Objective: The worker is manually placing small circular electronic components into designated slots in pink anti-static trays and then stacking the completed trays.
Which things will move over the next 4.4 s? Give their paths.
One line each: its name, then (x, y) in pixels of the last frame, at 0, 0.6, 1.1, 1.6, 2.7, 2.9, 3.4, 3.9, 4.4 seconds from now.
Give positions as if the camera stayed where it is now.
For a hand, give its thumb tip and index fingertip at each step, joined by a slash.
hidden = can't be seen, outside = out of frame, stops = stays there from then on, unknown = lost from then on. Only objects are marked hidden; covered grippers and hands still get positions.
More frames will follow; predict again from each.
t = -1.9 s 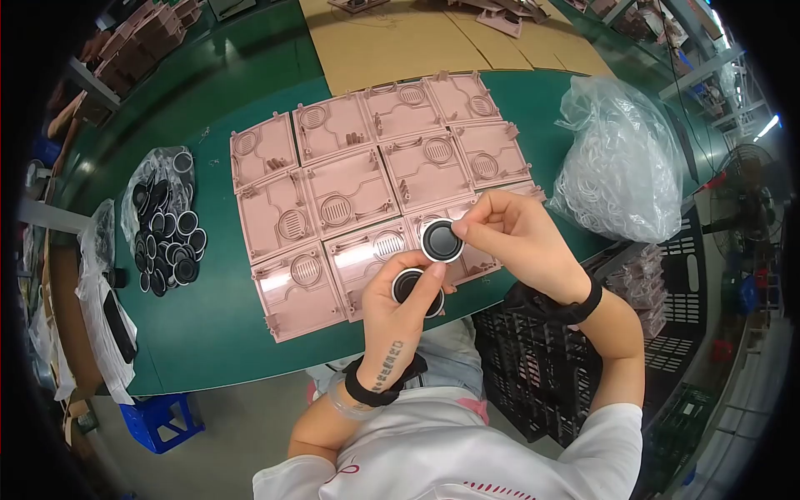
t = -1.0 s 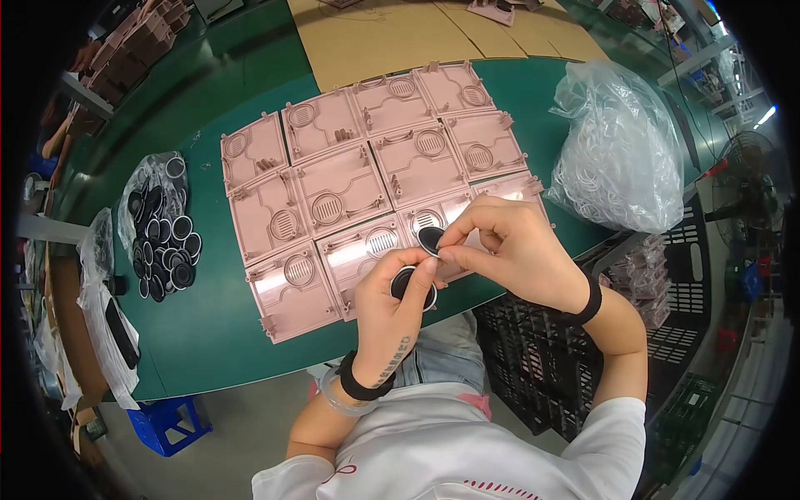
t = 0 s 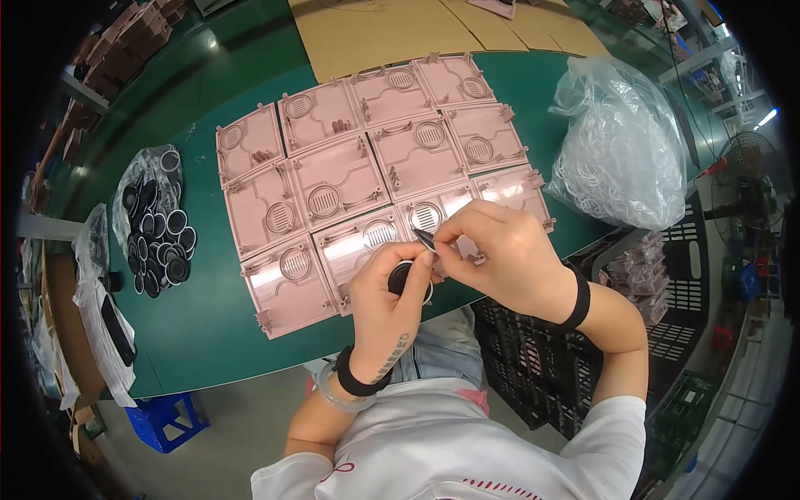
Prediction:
black round speaker disc: (425, 239) (422, 235) (422, 235) (428, 237) (426, 217) stops
stack of black white-rimmed discs: (406, 280) (406, 280) (408, 279) (397, 276) hidden hidden hidden hidden (409, 302)
left hand: (428, 257)/(430, 255) (424, 256)/(421, 255) (427, 259)/(422, 256) (421, 265)/(415, 262) (439, 308)/(421, 265) (440, 306)/(421, 265) (438, 306)/(419, 265) (443, 314)/(429, 276) (355, 247)/(425, 251)
right hand: (446, 253)/(447, 238) (444, 256)/(447, 237) (448, 257)/(451, 241) (450, 235)/(452, 211) (431, 212)/(435, 204) (431, 212)/(435, 204) (430, 218)/(433, 208) (436, 227)/(431, 211) (432, 314)/(427, 288)

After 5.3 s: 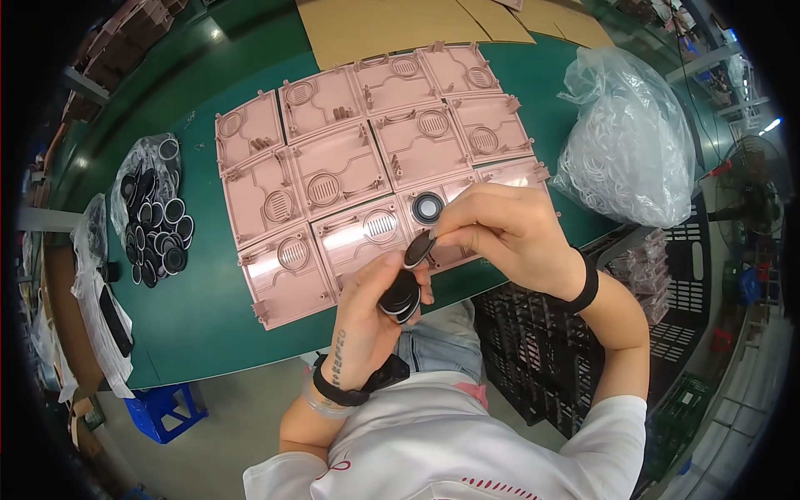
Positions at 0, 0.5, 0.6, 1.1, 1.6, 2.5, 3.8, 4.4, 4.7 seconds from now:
black round speaker disc: (419, 247) (419, 240) (419, 243) (415, 244) (412, 242) (411, 243) (423, 265) (383, 225) (380, 227)
stack of black white-rimmed discs: (399, 295) (394, 289) (395, 289) (392, 288) (388, 284) (390, 284) (399, 309) hidden hidden
left hand: (379, 247)/(420, 263) (416, 263)/(420, 261) (418, 265)/(422, 261) (418, 267)/(420, 259) (414, 265)/(414, 263) (414, 264)/(415, 262) (406, 274)/(419, 274) (417, 331)/(383, 271) (418, 331)/(386, 272)
right hand: (447, 235)/(444, 228) (443, 256)/(436, 242) (444, 255)/(437, 241) (442, 257)/(435, 243) (438, 259)/(429, 247) (439, 259)/(433, 245) (439, 265)/(435, 250) (397, 225)/(397, 206) (389, 224)/(388, 207)

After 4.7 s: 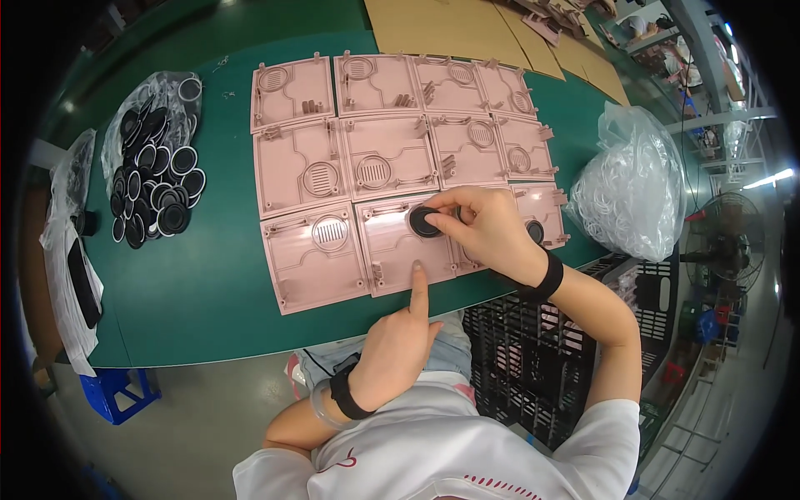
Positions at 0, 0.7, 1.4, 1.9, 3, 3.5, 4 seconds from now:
black round speaker disc: hidden hidden (415, 306) (443, 299) (456, 249) (454, 250) (447, 252)
stack of black white-rimmed discs: hidden hidden (418, 327) (449, 319) (427, 296) (424, 295) (418, 287)
left hand: (434, 329)/(413, 267) (438, 327)/(414, 267) (375, 253)/(433, 257) (403, 244)/(450, 251) (454, 273)/(453, 267) (452, 274)/(451, 267) (446, 270)/(444, 274)
right hand: (432, 220)/(432, 204) (433, 229)/(431, 207) (452, 311)/(442, 281) (469, 307)/(464, 293) (476, 269)/(477, 254) (475, 269)/(476, 254) (470, 274)/(471, 258)

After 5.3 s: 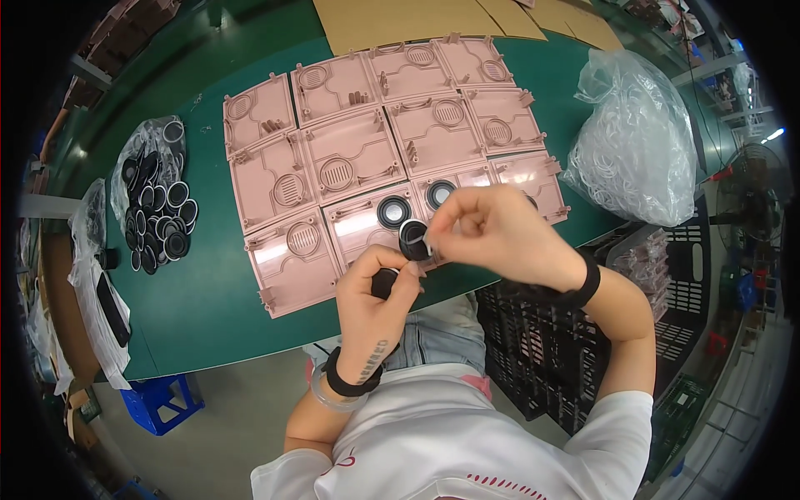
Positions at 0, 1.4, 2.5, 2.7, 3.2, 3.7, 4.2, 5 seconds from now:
black round speaker disc: (415, 240) (507, 129) (502, 134) stops
stack of black white-rimmed discs: (386, 284) (416, 300) (414, 298) (415, 296) (414, 299) (415, 296) (414, 298) (420, 304)
left hand: (413, 265)/(409, 269) (444, 282)/(456, 281) (444, 281)/(455, 281) (444, 280)/(455, 280) (443, 281)/(455, 282) (444, 280)/(455, 281) (445, 282)/(455, 282) (448, 290)/(460, 291)
right hand: (441, 247)/(439, 236) (514, 127)/(514, 126) (509, 136)/(515, 132) (504, 139)/(513, 127) (523, 161)/(520, 126) (522, 169)/(512, 130) (522, 170)/(498, 125) (534, 169)/(491, 130)

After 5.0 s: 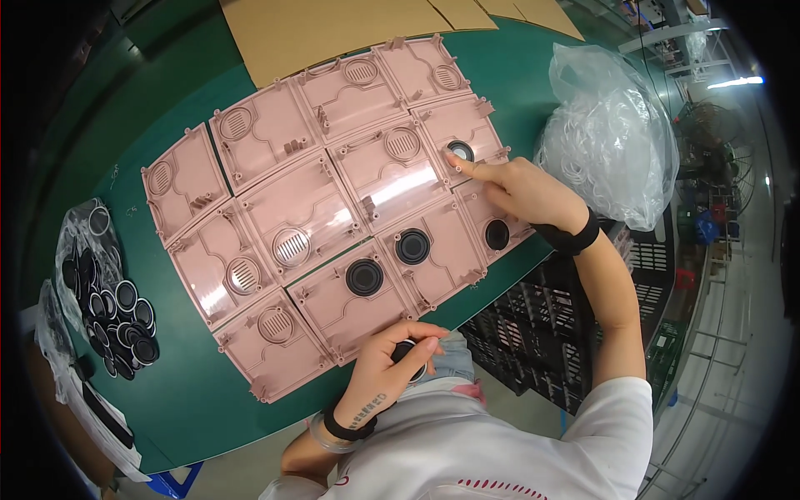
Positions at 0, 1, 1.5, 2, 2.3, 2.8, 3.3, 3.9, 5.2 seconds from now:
black round speaker disc: hidden (412, 321) (426, 281) (417, 282) (414, 282) (409, 285) (406, 293) (401, 287) (400, 286)
stack of black white-rimmed discs: (408, 357) (434, 320) (421, 347) (381, 336) (383, 339) (379, 335) hidden hidden hidden
left hand: (432, 340)/(444, 334) (344, 313)/(410, 273) (375, 302)/(429, 294) (412, 306)/(412, 300) (419, 306)/(414, 299) (414, 305)/(410, 303) (415, 308)/(411, 304) (413, 308)/(404, 312) (382, 383)/(373, 359)
right hand: (498, 186)/(448, 150) (449, 308)/(434, 292) (458, 283)/(453, 272) (450, 304)/(443, 290) (446, 298)/(441, 284) (442, 298)/(437, 287) (439, 304)/(429, 292) (437, 303)/(430, 289) (413, 286)/(404, 261)

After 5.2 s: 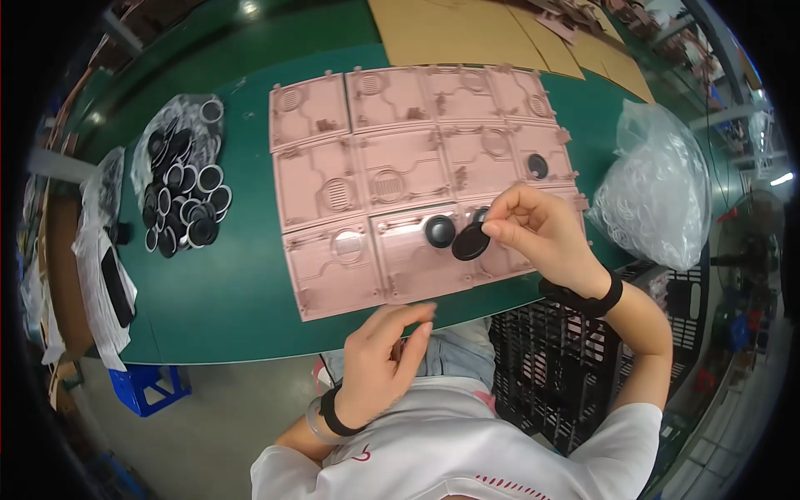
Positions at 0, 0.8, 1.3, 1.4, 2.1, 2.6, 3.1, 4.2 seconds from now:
black round speaker disc: (470, 241) (353, 244) (354, 246) (354, 247) (353, 242) (345, 245) stops
stack of black white-rimmed discs: hidden hidden hidden hidden hidden (326, 327) (428, 320) (461, 263)
left hand: (424, 328)/(423, 305) (386, 310)/(347, 275) (386, 308)/(346, 270) (386, 308)/(347, 267) (379, 293)/(353, 253) (274, 297)/(322, 233) (330, 282)/(390, 226) (443, 279)/(440, 272)
right hand: (482, 240)/(480, 220) (364, 237)/(357, 225) (365, 237)/(357, 225) (365, 238)/(356, 226) (406, 275)/(377, 243) (385, 254)/(362, 235) (468, 306)/(454, 306) (478, 278)/(474, 241)

